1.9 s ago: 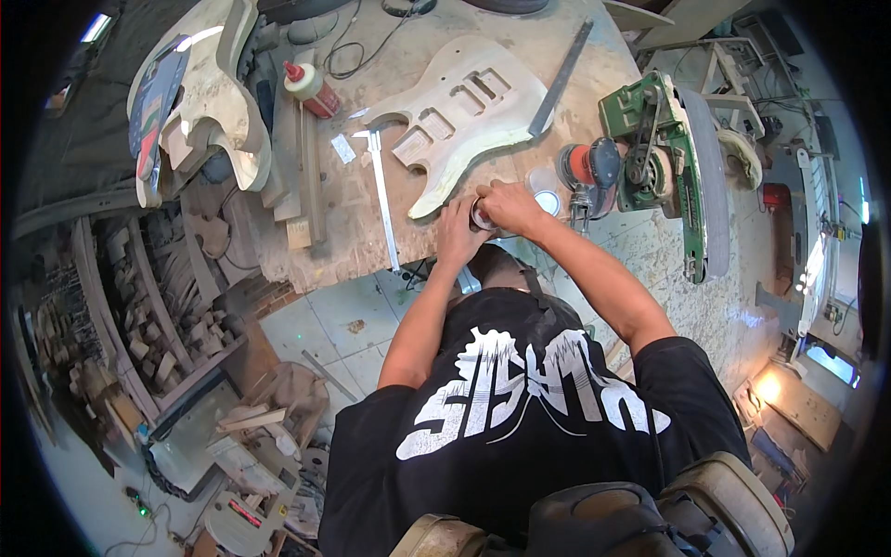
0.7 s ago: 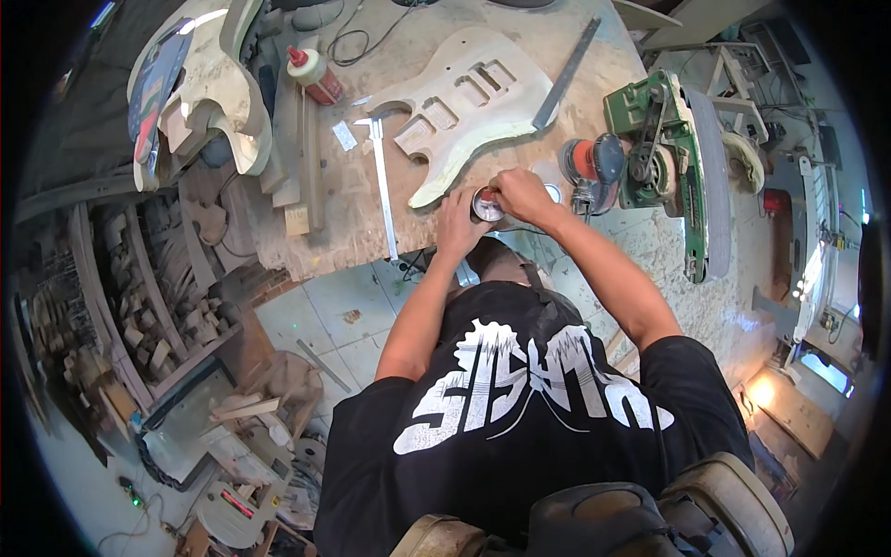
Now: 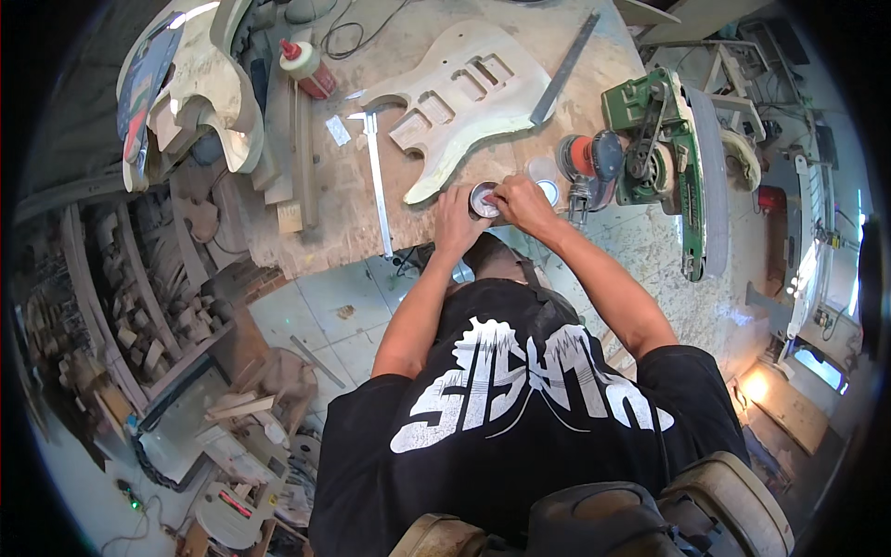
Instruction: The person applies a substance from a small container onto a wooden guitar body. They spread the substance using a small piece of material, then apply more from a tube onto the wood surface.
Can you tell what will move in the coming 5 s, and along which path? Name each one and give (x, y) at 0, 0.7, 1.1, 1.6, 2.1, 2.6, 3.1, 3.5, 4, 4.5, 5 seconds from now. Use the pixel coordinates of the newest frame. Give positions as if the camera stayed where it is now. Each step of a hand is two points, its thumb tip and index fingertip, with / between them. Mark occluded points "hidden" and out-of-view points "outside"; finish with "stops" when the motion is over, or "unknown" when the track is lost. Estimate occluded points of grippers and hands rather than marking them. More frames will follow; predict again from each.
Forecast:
small red spreader: (491, 199) (489, 198) (499, 188) (488, 199) (487, 199) (503, 190) (502, 198) (499, 200) (514, 178) (524, 168) (561, 171)
left hand: (488, 217)/(476, 187) (489, 216)/(475, 188) (489, 216)/(474, 187) (490, 215)/(476, 187) (490, 216)/(475, 187) (488, 216)/(475, 188) (489, 214)/(476, 186) (490, 215)/(475, 187) (490, 214)/(474, 186) (476, 218)/(467, 190) (433, 204)/(412, 183)
right hand: (493, 200)/(499, 197) (495, 202)/(498, 198) (504, 190)/(509, 191) (494, 199)/(497, 197) (493, 197)/(492, 193) (509, 190)/(511, 187) (501, 190)/(509, 190) (497, 187)/(507, 191) (518, 168)/(525, 173) (531, 160)/(535, 166) (568, 165)/(566, 169)

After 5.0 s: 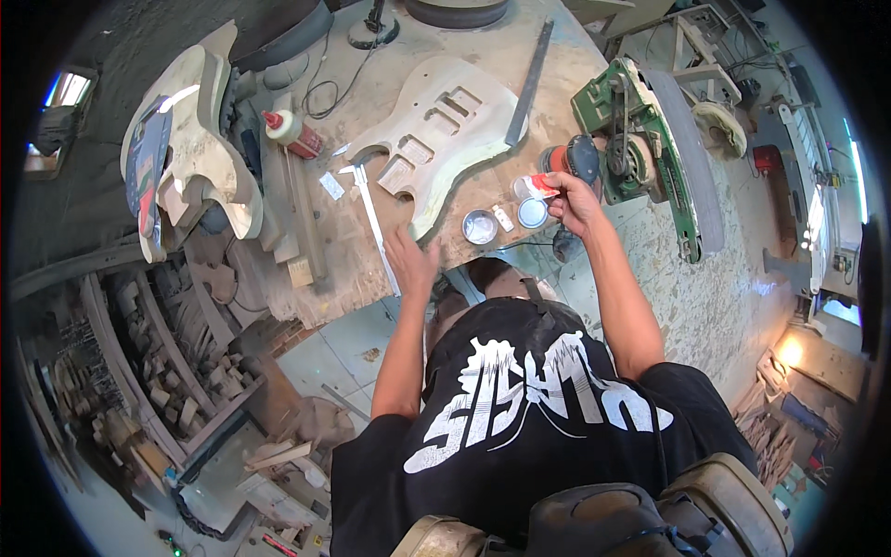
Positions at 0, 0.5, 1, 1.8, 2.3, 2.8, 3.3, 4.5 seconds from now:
small red spreader: (542, 185) (542, 180) (542, 174) (504, 146) (501, 179) (486, 150) (499, 127) (502, 133)
left hand: (431, 240)/(407, 225) (407, 224)/(387, 209) (398, 222)/(377, 200) (436, 224)/(414, 211) (439, 224)/(415, 213) (437, 225)/(419, 215) (438, 226)/(420, 217) (424, 240)/(406, 226)
right hand: (546, 178)/(546, 182) (552, 179)/(550, 181) (553, 173)/(553, 176) (512, 150)/(514, 151) (508, 178)/(510, 181) (492, 149)/(495, 152) (505, 127)/(504, 129) (506, 134)/(509, 137)

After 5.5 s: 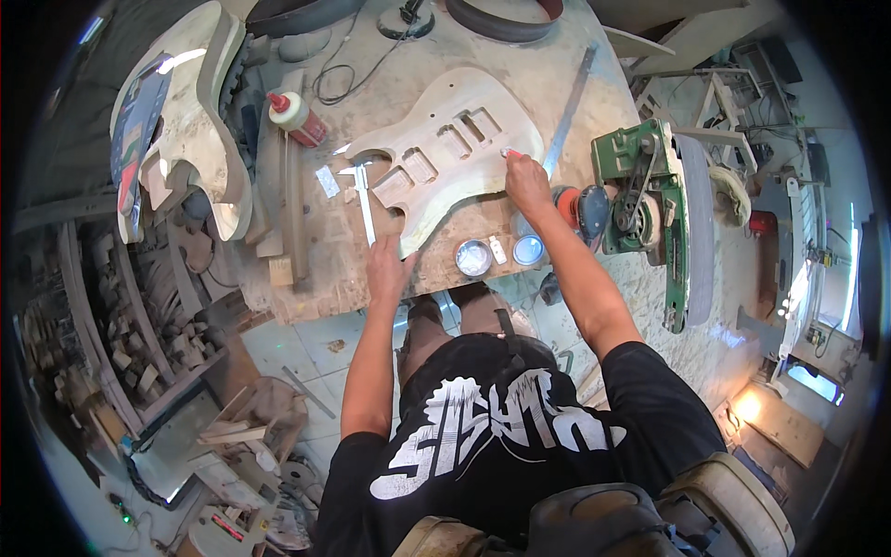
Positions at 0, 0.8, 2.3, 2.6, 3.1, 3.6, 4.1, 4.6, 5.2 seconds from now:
small round tin can: (472, 258) (472, 258) (472, 258) (469, 258) (447, 264) stops
small red spreader: (507, 153) (539, 160) (519, 187) (515, 196) (510, 188) (493, 179) stops
left hand: (414, 255)/(397, 238) (413, 253)/(399, 238) (421, 264)/(406, 234) (464, 277)/(450, 240) (452, 278)/(435, 247) (421, 306)/(408, 289) (469, 309)/(462, 306) (474, 309)/(467, 307) (456, 309)/(449, 309)
right hand: (515, 168)/(514, 164) (542, 159)/(545, 162) (525, 189)/(523, 185) (522, 203)/(520, 200) (515, 194)/(513, 193) (498, 199)/(502, 200) (496, 235)/(496, 231) (498, 244)/(494, 230) (496, 251)/(492, 246)

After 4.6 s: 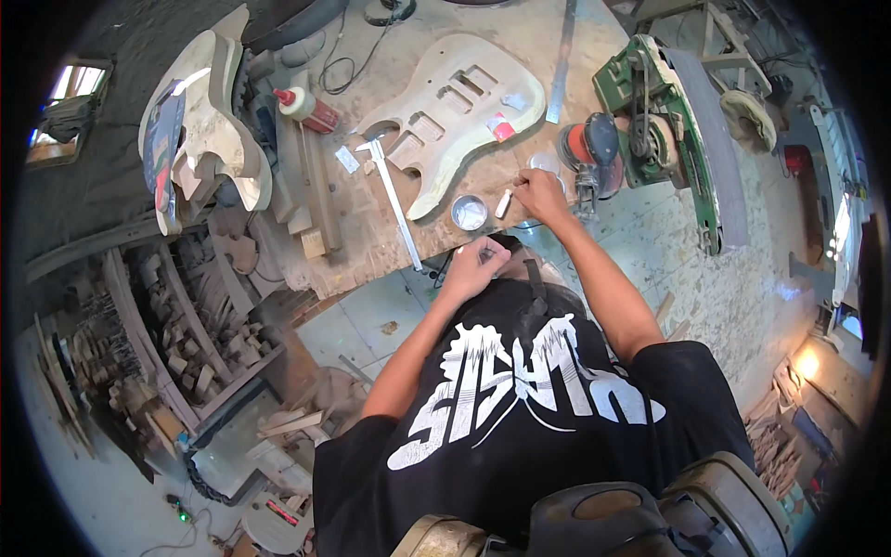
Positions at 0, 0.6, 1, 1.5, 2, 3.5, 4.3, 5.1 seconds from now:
round metal lid: (547, 189) (547, 189) (547, 186) (543, 184) (458, 216) (470, 210) hidden hidden
translucent plastic cap: (544, 164) (544, 164) (544, 164) (544, 164) (544, 164) hidden (466, 212) (463, 218)
left hand: (503, 256)/(497, 256) (485, 258)/(480, 260) (476, 260)/(473, 263) (458, 269)/(456, 271) (449, 254)/(450, 257) (468, 221)/(438, 203) (477, 228)/(457, 201) (469, 229)/(457, 200)
right hand: (519, 191)/(515, 178) (520, 200)/(516, 196) (537, 189)/(556, 166) (529, 194)/(551, 166) (471, 224)/(463, 195) (521, 175)/(527, 148) (481, 222)/(468, 187) (480, 230)/(461, 200)

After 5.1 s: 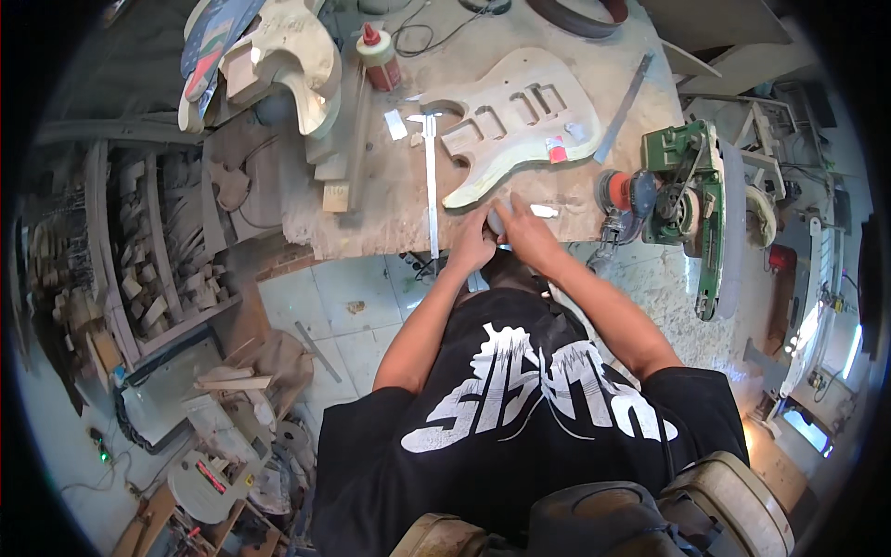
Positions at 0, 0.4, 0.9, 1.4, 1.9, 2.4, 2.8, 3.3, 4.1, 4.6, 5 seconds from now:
small round tin can: (494, 226) (501, 220) (502, 220) (511, 219) (358, 247) (327, 233) stops
translucent plastic cap: (496, 221) (501, 217) (503, 219) (511, 217) (356, 247) (325, 232) stops
small white tube: (544, 212) (544, 212) (544, 212) (544, 212) (544, 212) (544, 212) (544, 212) (544, 211) (556, 208) (556, 196) (553, 206)
left hand: (491, 233)/(489, 202) (504, 235)/(493, 194) (500, 235)/(494, 195) (514, 237)/(502, 195) (388, 244)/(354, 234) (345, 233)/(311, 229) (351, 280)/(336, 276) (439, 242)/(432, 235) (527, 214)/(528, 216) (526, 203)/(526, 210) (528, 210)/(529, 217)
right hand: (504, 238)/(498, 204) (503, 238)/(506, 193) (506, 238)/(514, 197) (514, 238)/(528, 187) (544, 254)/(557, 220) (567, 226)/(575, 213) (570, 177)/(577, 173) (547, 221)/(549, 210) (554, 211)/(556, 204) (556, 200)/(556, 195) (555, 206)/(551, 195)

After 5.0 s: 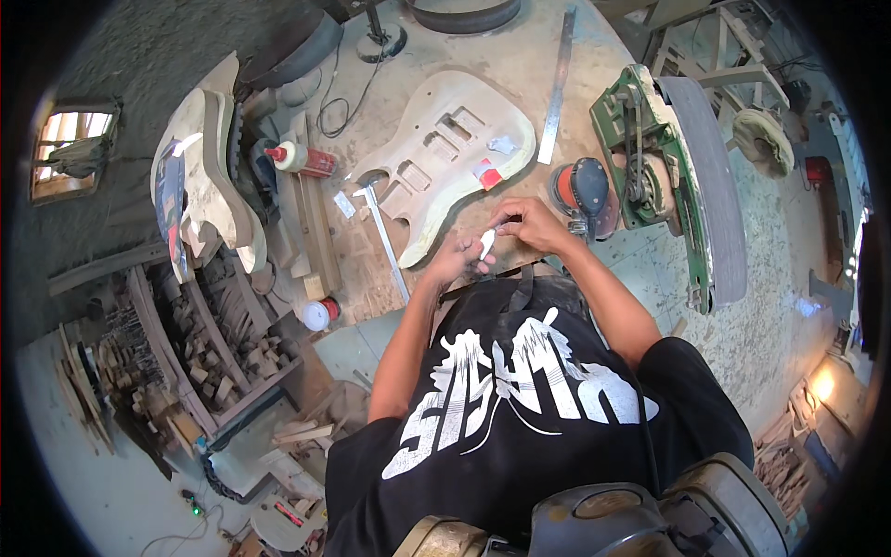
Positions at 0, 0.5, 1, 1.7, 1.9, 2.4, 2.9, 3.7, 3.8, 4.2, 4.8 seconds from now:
small white tube: (486, 244) (483, 218) (486, 202) (494, 192) (496, 193) (493, 204) (492, 213) (486, 219) (485, 219) (478, 219) (468, 221)
left hand: (483, 244)/(489, 249) (480, 228)/(478, 224) (485, 214)/(484, 213) (491, 207)/(495, 207) (493, 208)/(500, 208) (487, 216)/(497, 218) (490, 214)/(477, 223) (493, 224)/(478, 228) (491, 225)/(477, 229) (485, 224)/(469, 230) (477, 226)/(463, 233)
right hand: (502, 234)/(494, 225) (518, 219)/(521, 209) (496, 218)/(503, 213) (500, 205)/(498, 203) (501, 204)/(496, 198) (493, 203)/(497, 212) (494, 218)/(506, 229) (492, 220)/(500, 233) (491, 219)/(499, 234) (483, 219)/(486, 236) (477, 222)/(486, 237)

